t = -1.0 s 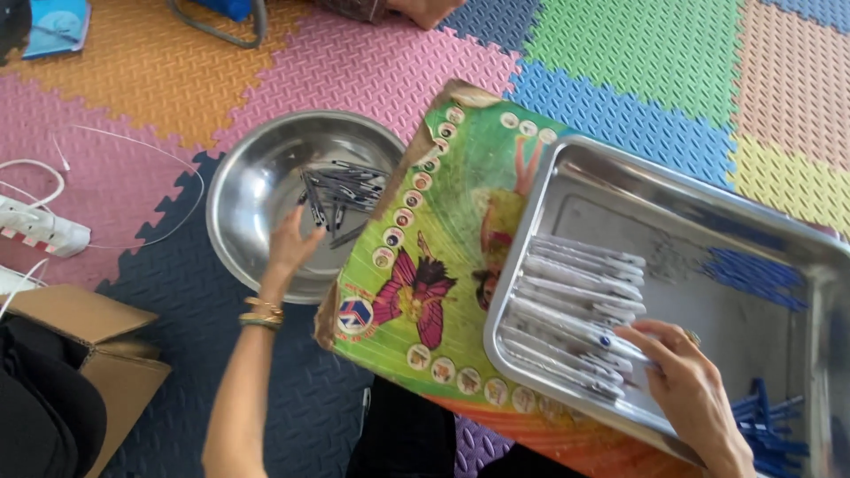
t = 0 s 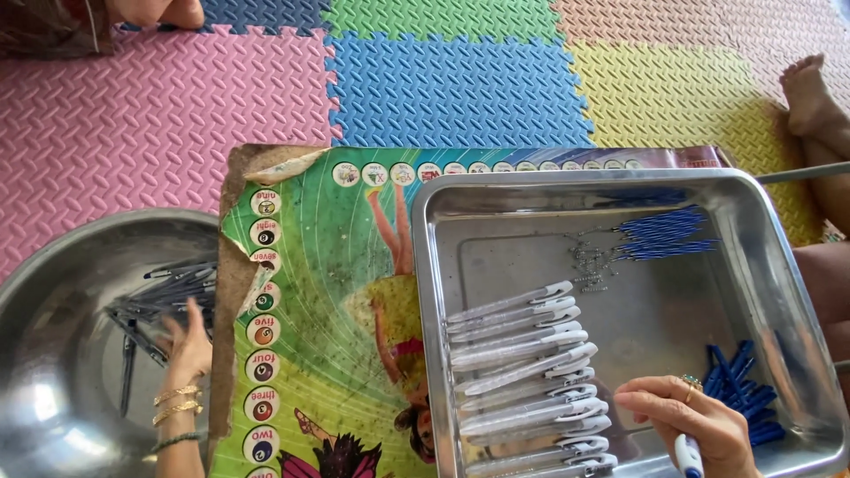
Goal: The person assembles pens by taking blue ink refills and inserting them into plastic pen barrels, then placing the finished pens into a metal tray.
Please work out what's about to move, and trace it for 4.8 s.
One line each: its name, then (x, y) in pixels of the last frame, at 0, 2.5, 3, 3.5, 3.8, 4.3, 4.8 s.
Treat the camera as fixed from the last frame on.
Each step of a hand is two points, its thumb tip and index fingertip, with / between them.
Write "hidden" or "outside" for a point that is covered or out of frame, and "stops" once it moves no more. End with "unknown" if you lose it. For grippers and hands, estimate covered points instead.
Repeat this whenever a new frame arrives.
white and clear pen with blue button: (688, 454) hidden hidden hidden (811, 418) (738, 328) (737, 342)
bunch of white and blue pens: (170, 300) (242, 318) (276, 301) (291, 320) (323, 333) stops
clear pen with white clip: hidden hidden hidden hidden (263, 328) (576, 372) (550, 400)
left hand: (221, 360)/(189, 298) (271, 297)/(242, 309) (288, 310)/(258, 279) (307, 329)/(271, 311) (289, 336)/(268, 308) (580, 381)/(590, 358) (553, 402)/(565, 390)

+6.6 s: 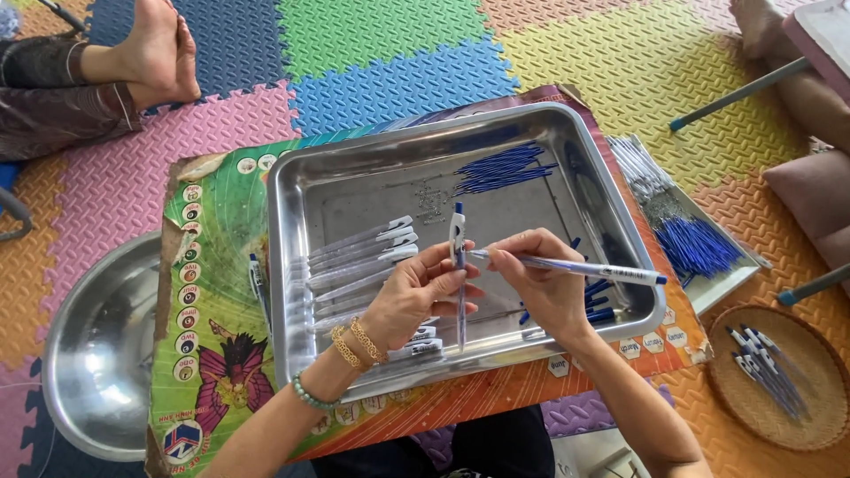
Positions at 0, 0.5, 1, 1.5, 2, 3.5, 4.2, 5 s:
white and clear pen with blue button: (571, 267) (570, 275) (523, 342) (563, 225) (605, 239) (524, 195) (470, 258) (464, 190)
clear pen with white clip: (460, 275) (462, 285) (456, 284) (468, 318) (451, 322) (364, 266) hidden hidden
left hand: (466, 272)/(475, 244) (473, 288)/(477, 250) (469, 282)/(468, 248) (479, 323)/(500, 267) (466, 321)/(494, 262) (374, 264)/(384, 257) (258, 293)/(255, 272) (266, 319)/(254, 296)
right hand: (491, 256)/(492, 248) (486, 266)/(490, 261) (467, 287)/(468, 286) (515, 243)/(505, 255) (585, 235)/(584, 252) (549, 201)/(533, 189) (493, 273)/(502, 271) (481, 207)/(483, 204)

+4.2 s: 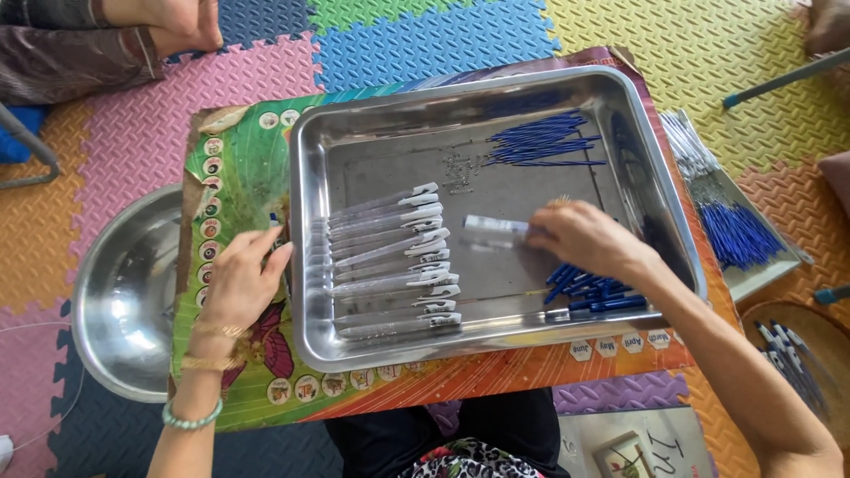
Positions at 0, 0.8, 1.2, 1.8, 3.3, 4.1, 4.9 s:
white and clear pen with blue button: (507, 228) (507, 155) (502, 198) (585, 154) (616, 202) (617, 209) (626, 198)
clear pen with white clip: hidden hidden hidden (430, 205) (507, 236) (507, 243) (494, 265)
left hand: (290, 248)/(286, 226) (295, 274)/(283, 250) (288, 273)/(269, 267) (434, 197)/(442, 174) (507, 234)/(520, 204) (511, 243)/(523, 212) (503, 269)/(524, 226)
right hand: (530, 245)/(540, 244) (524, 175)/(525, 172) (528, 207)/(519, 198) (561, 175)/(543, 200) (537, 207)/(533, 203) (532, 217)/(531, 210) (557, 211)/(536, 206)

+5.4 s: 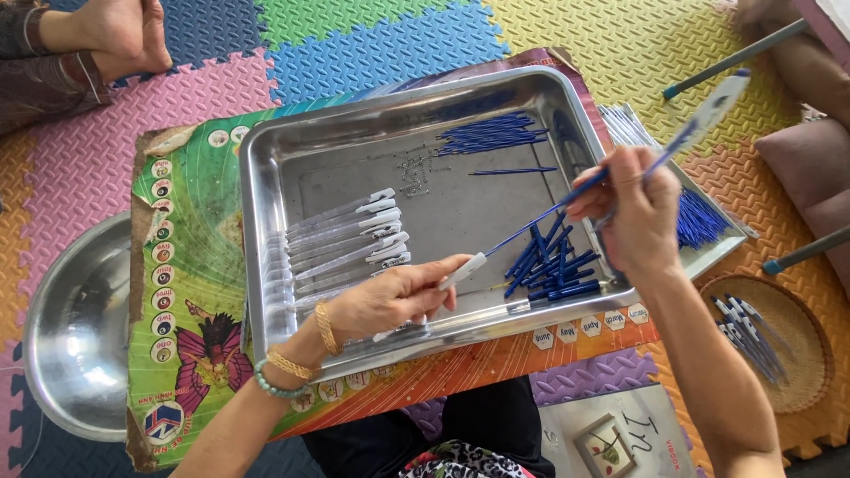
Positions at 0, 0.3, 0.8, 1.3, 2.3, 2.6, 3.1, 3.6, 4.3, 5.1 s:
white and clear pen with blue button: (684, 137) (680, 189) (672, 190) (564, 174) (500, 178) (499, 181) (505, 195) (551, 190) (549, 236) (531, 281)
clear pen with white clip: (432, 295) (439, 277) (447, 248) (441, 219) (344, 215) hidden hidden hidden hidden hidden
clear pen with white clip: hidden hidden hidden hidden hidden hidden hidden (320, 214) (434, 246) (443, 255)
blue plastic pen plunger: (582, 190) (600, 227) (606, 237) hidden hidden hidden hidden hidden hidden hidden
thin blue ink refill: (521, 231) (543, 258) (518, 228) (499, 214) hidden hidden hidden hidden hidden hidden
left hand: (442, 296)/(468, 256) (456, 288)/(475, 255) (475, 260)/(480, 253) (461, 230)/(468, 221) (327, 198)/(337, 174) (254, 284)/(243, 250) (259, 297)/(250, 280) (330, 221)/(331, 188) (440, 248)/(450, 211) (453, 255)/(452, 216)
right hand: (622, 155)/(605, 173) (634, 197)/(622, 205) (632, 212)/(624, 215) (541, 202)/(528, 198) (514, 185)/(504, 172) (512, 190)/(503, 179) (515, 203)/(505, 195) (498, 194)/(470, 223) (464, 235)/(468, 223) (453, 248)/(454, 250)

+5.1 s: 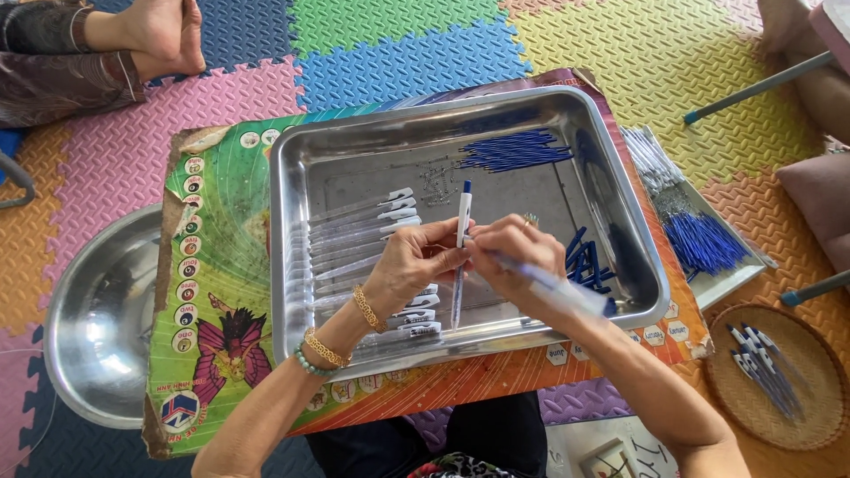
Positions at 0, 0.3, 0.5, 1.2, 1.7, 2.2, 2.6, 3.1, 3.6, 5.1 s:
white and clear pen with blue button: (547, 281) (586, 255) (555, 187) (665, 144) (580, 189) (598, 114) (588, 116) (600, 111) (534, 127) (519, 292)
clear pen with white clip: (461, 254) (460, 257) (471, 273) (464, 322) (450, 302) (413, 205) (420, 168) (381, 168) (376, 195) (370, 205)
blue plastic pen plunger: hidden hidden (509, 206) (603, 196) (534, 246) (534, 246) (534, 246) (534, 246) (534, 246) hidden
thin blue ink refill: hidden hidden hidden (510, 244) (501, 227) hidden hidden hidden hidden hidden
left hand: (471, 254)/(472, 217) (470, 261)/(475, 224) (477, 278)/(491, 238) (473, 319)/(499, 249) (464, 296)/(492, 235) (417, 211)/(439, 191) (432, 179)/(434, 181) (383, 174)/(394, 164) (371, 197)/(387, 184) (284, 290)/(280, 264)
right hand: (472, 246)/(473, 248) (491, 241)/(492, 243) (508, 208)/(492, 200) (616, 171)/(604, 181) (556, 223)/(540, 215) (564, 135)/(550, 141) (565, 135)/(554, 138) (578, 128)/(567, 127) (543, 148)/(542, 132) (549, 295)/(532, 291)

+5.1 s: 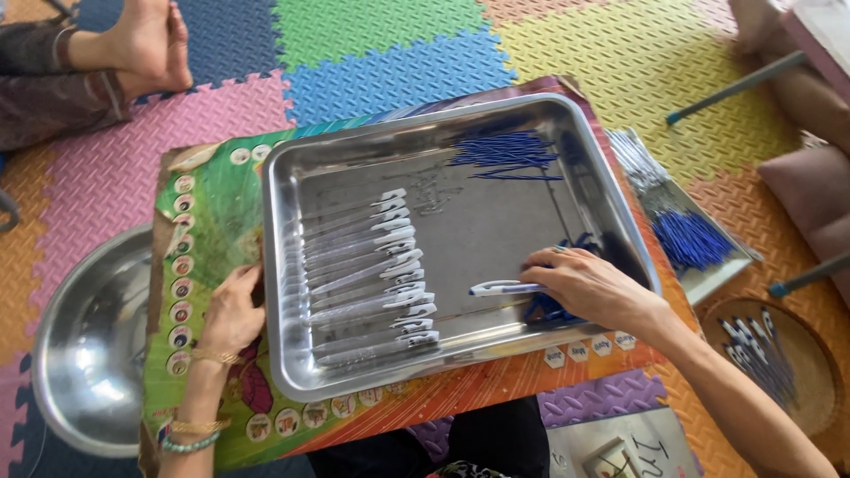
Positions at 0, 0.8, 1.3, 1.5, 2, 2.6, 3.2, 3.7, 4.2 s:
white and clear pen with blue button: (515, 288) (505, 280) (533, 230) (582, 209) (573, 226) (563, 233) (558, 241) stops
clear pen with white clip: hidden (234, 322) (187, 283) (343, 260) (459, 263) (456, 260) (459, 265) stops
left hand: (280, 298)/(275, 271) (246, 318)/(247, 295) (194, 282)/(197, 256) (336, 258)/(352, 234) (464, 260)/(473, 230) (461, 255)/(470, 229) (468, 267)/(473, 234) stops
right hand: (545, 290)/(527, 287) (528, 285)/(512, 274) (526, 258)/(524, 262) (535, 234)/(513, 253) (501, 239)/(494, 233) (498, 235)/(485, 232) (481, 247)/(480, 240) stops

